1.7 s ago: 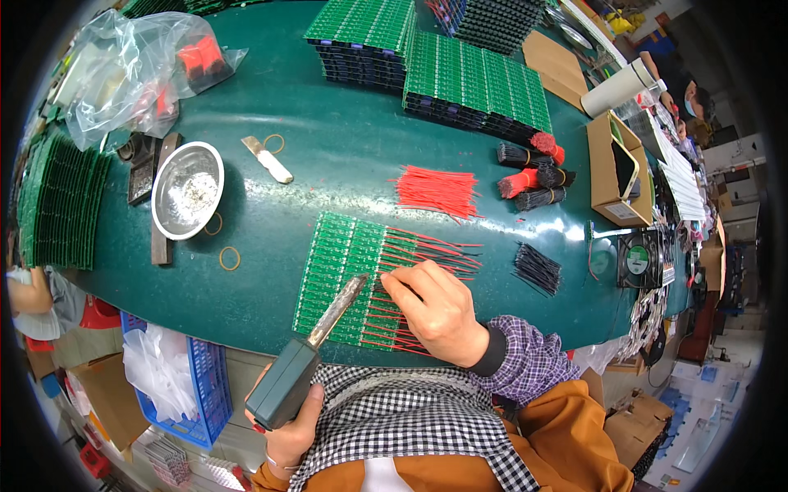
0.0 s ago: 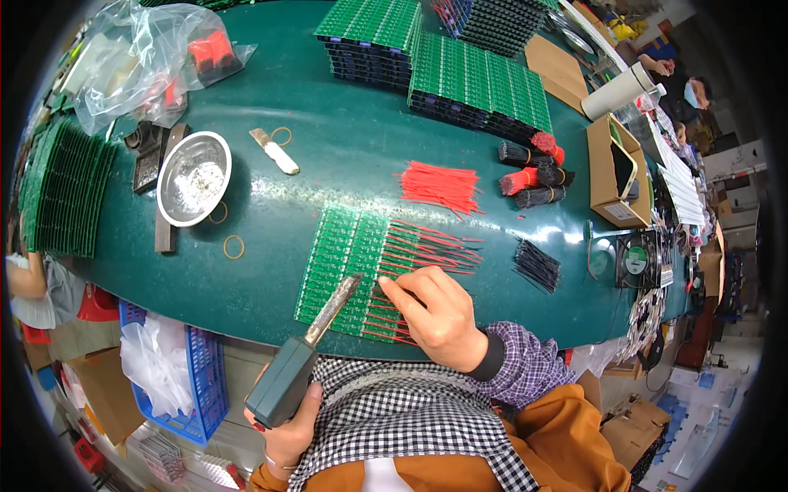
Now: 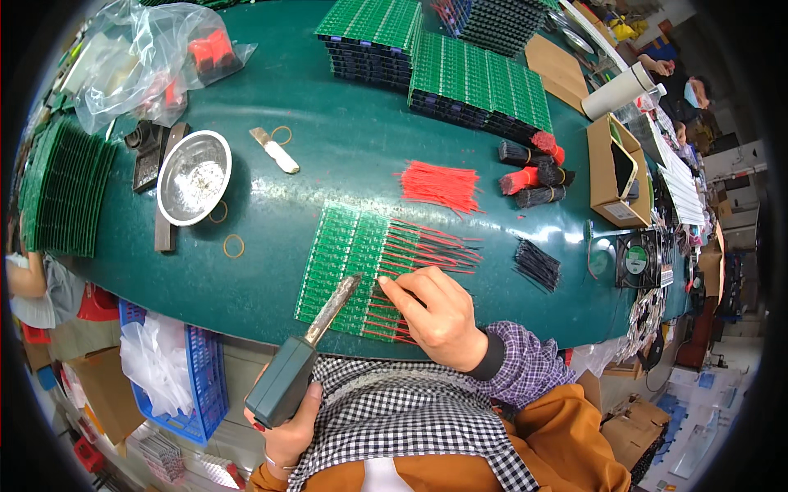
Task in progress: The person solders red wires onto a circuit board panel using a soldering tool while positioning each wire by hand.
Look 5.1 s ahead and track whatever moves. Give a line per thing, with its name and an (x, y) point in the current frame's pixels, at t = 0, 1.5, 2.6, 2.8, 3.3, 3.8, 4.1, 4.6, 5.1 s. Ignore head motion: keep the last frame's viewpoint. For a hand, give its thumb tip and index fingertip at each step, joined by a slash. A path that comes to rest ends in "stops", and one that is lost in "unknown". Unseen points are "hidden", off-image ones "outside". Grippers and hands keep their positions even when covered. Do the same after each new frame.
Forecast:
dark green soldering gun: (291, 367) (294, 372) (292, 379) (287, 381) (288, 383) (297, 384) (292, 385) (288, 389) (294, 390)
left hand: (315, 387)/(296, 369) (317, 392)/(300, 377) (315, 401)/(299, 386) (310, 404)/(293, 388) (312, 404)/(294, 387) (317, 404)/(304, 391) (314, 406)/(300, 393) (311, 408)/(293, 393) (315, 411)/(300, 397)
right hand: (400, 303)/(388, 281) (402, 306)/(390, 284) (399, 314)/(387, 292) (399, 314)/(386, 292) (399, 321)/(385, 300) (399, 320)/(385, 300) (401, 320)/(384, 299) (398, 320)/(384, 302) (395, 324)/(383, 311)

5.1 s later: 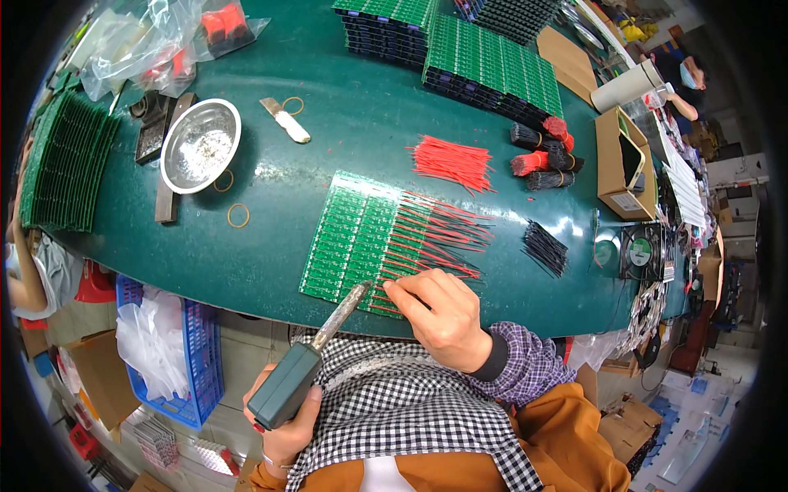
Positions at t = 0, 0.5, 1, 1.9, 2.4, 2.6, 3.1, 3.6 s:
dark green soldering gun: (294, 370) (295, 371) (287, 374) (290, 377) (281, 376) (274, 374) (266, 372) (265, 366)
left hand: (316, 393)/(300, 378) (314, 392)/(301, 377) (310, 393)/(293, 377) (313, 398)/(298, 382) (306, 394)/(290, 383) (301, 392)/(288, 382) (290, 390)/(270, 373) (289, 387)/(266, 367)
right hand: (401, 302)/(391, 287) (401, 302)/(390, 285) (400, 298)/(391, 286) (398, 305)/(388, 294) (421, 300)/(414, 289) (527, 245)/(527, 236) (539, 244)/(541, 240) (537, 244)/(540, 242)

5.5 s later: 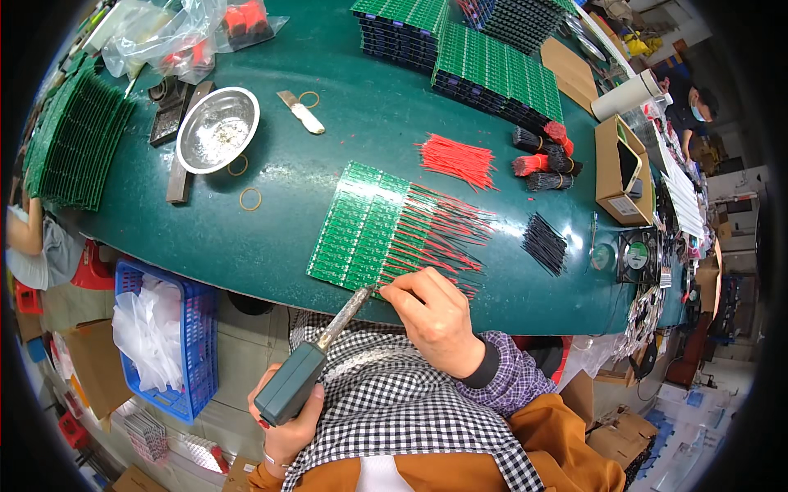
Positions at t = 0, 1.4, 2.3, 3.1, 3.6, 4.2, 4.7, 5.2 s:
dark green soldering gun: (299, 371) (298, 379) (284, 378) (254, 369) (249, 374) (253, 371) (262, 364) (262, 356)
left hand: (318, 390)/(305, 376) (316, 399)/(303, 385) (310, 399)/(292, 384) (285, 387)/(260, 368) (283, 390)/(258, 371) (287, 389)/(255, 365) (296, 378)/(269, 358) (295, 373)/(268, 352)
right hand: (399, 302)/(389, 290) (392, 301)/(387, 296) (392, 301)/(387, 295) (384, 331)/(410, 254) (421, 315)/(432, 272) (388, 318)/(384, 293) (403, 330)/(387, 308) (402, 338)/(414, 274)

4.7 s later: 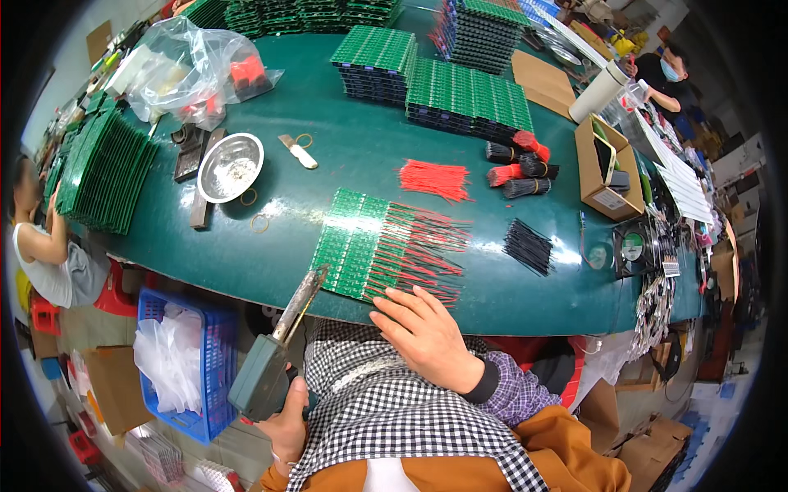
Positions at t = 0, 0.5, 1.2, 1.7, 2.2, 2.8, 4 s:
dark green soldering gun: (266, 363) (266, 356) (256, 342) (246, 329) (246, 313) (250, 305) (237, 304)
left hand: (295, 377)/(272, 359) (294, 371)/(272, 353) (287, 358)/(259, 337) (277, 344)/(251, 325) (273, 327)/(251, 308) (277, 320)/(254, 301) (267, 318)/(245, 298)
right hand: (394, 335)/(377, 314) (397, 345)/(401, 283) (427, 297)/(439, 244) (430, 177)/(423, 164) (437, 175)/(426, 171) (430, 175)/(425, 171) (390, 197)/(389, 191)

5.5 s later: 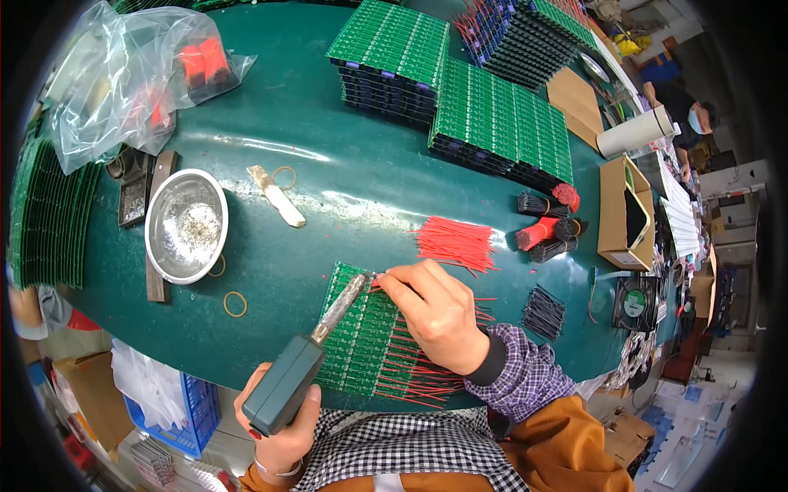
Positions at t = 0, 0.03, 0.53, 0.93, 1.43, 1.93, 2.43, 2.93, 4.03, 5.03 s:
dark green soldering gun: (292, 369) (292, 369) (287, 370) (281, 374) (289, 376) (286, 377) (281, 380) (283, 380) (281, 386) (286, 388)
small bunch of red wires: (378, 284) (378, 284) (377, 284) (375, 294) (375, 292) (373, 290) (375, 294) (370, 300) (370, 301) (369, 308)
left hand: (312, 392)/(299, 374) (311, 392)/(298, 374) (311, 394)/(294, 374) (305, 397)/(277, 374) (309, 398)/(294, 380) (309, 401)/(292, 381) (308, 403)/(284, 378) (306, 403)/(282, 381) (305, 409)/(286, 389) (308, 409)/(292, 392)
right hand: (400, 298)/(388, 278) (400, 298)/(388, 278) (399, 299)/(388, 279) (399, 304)/(387, 286) (398, 303)/(387, 286) (398, 302)/(386, 287) (397, 305)/(388, 285) (393, 315)/(384, 295) (393, 315)/(383, 297) (393, 323)/(379, 305)

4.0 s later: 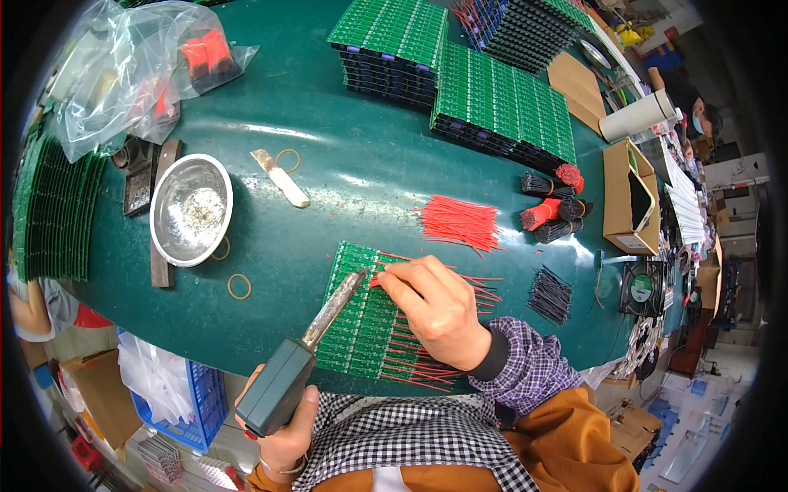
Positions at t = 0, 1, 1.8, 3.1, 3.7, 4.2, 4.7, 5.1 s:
dark green soldering gun: (286, 371) (290, 373) (286, 375) (281, 381) (283, 379) (294, 373) (193, 413) (173, 374)
left hand: (309, 395)/(291, 375) (313, 395)/(297, 377) (309, 398)/(293, 380) (307, 402)/(281, 374) (308, 398)/(286, 377) (314, 393)/(299, 377) (223, 410)/(193, 395) (212, 392)/(177, 360)

